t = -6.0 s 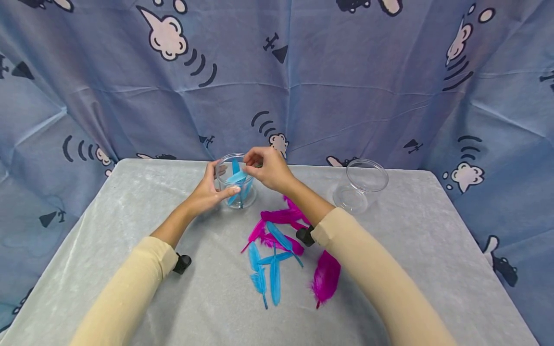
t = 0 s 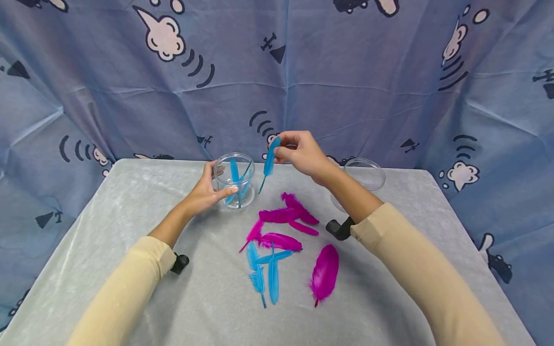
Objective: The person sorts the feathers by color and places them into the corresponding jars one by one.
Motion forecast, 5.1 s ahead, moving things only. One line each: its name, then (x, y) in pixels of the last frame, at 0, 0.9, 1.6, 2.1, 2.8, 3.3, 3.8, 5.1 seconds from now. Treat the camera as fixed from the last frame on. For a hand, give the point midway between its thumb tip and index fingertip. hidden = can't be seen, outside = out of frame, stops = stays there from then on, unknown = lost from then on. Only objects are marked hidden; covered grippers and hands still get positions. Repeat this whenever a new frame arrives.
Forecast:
smooth blue feather: (270, 161) (259, 150) (254, 163) (246, 170) hidden hidden hidden hidden
right hand: (282, 151) (276, 142) (272, 153) (260, 163) (271, 180) (280, 205) (286, 233) (280, 249)

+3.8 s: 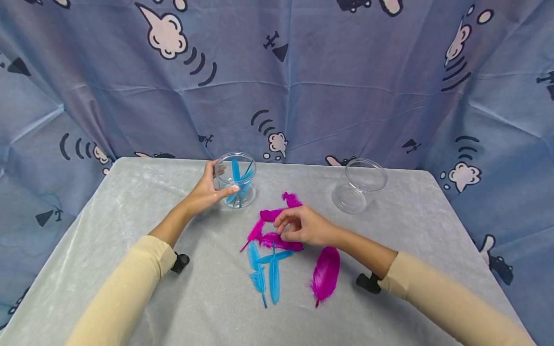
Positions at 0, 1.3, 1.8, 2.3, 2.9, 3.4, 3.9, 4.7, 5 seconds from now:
slender blue feather: (274, 276) (273, 276) (272, 272) (273, 260) (283, 256) (286, 247) (278, 223) (275, 180) (270, 168)
right hand: (288, 233) (282, 250) (283, 248) (286, 233) (293, 229) (297, 219) (296, 198) (298, 161) (296, 150)

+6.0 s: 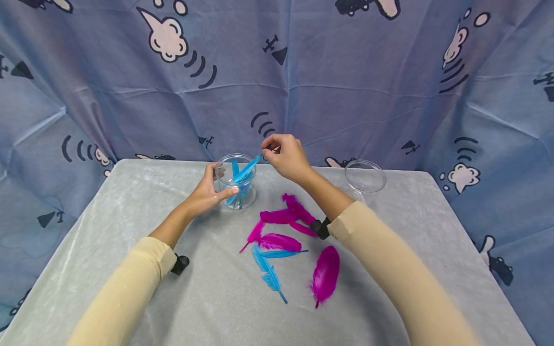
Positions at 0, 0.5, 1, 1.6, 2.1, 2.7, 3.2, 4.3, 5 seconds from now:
slender blue feather: (247, 170) (243, 176) (243, 182) hidden hidden hidden hidden hidden hidden
narrow blue feather: (280, 254) (280, 254) (280, 254) (280, 254) (280, 254) (280, 254) (281, 253) (283, 248) (280, 220)
right hand: (272, 150) (264, 159) (261, 165) (288, 193) (307, 224) (312, 248) (312, 252) (314, 243) (311, 219)

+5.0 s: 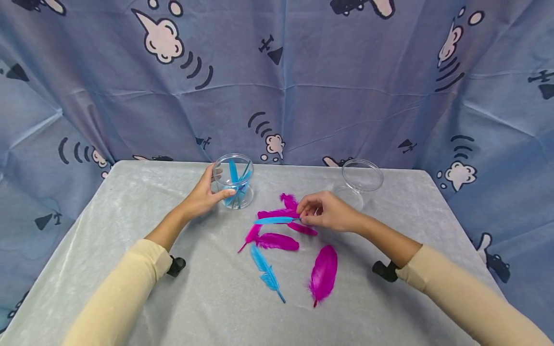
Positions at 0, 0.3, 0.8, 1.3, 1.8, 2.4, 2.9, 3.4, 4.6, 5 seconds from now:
narrow blue feather: (277, 220) (275, 213) (269, 197) (263, 177) (255, 167) (244, 176) (240, 179) hidden hidden hidden
right hand: (309, 219) (307, 212) (303, 197) (298, 179) (288, 170) (274, 171) (266, 172) (268, 176) (265, 239) (261, 246)

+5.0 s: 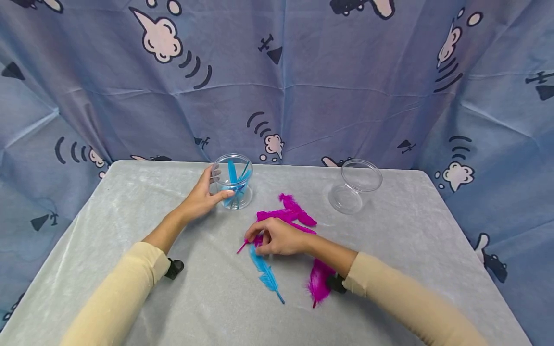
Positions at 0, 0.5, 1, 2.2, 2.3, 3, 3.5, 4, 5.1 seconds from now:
ragged blue feather: (265, 272) (265, 272) (265, 272) (264, 252) (264, 248) (257, 200) (253, 176) (252, 153) (243, 169)
right hand: (260, 247) (259, 249) (258, 248) (263, 226) (264, 222) (265, 180) (265, 156) (268, 129) (260, 149)

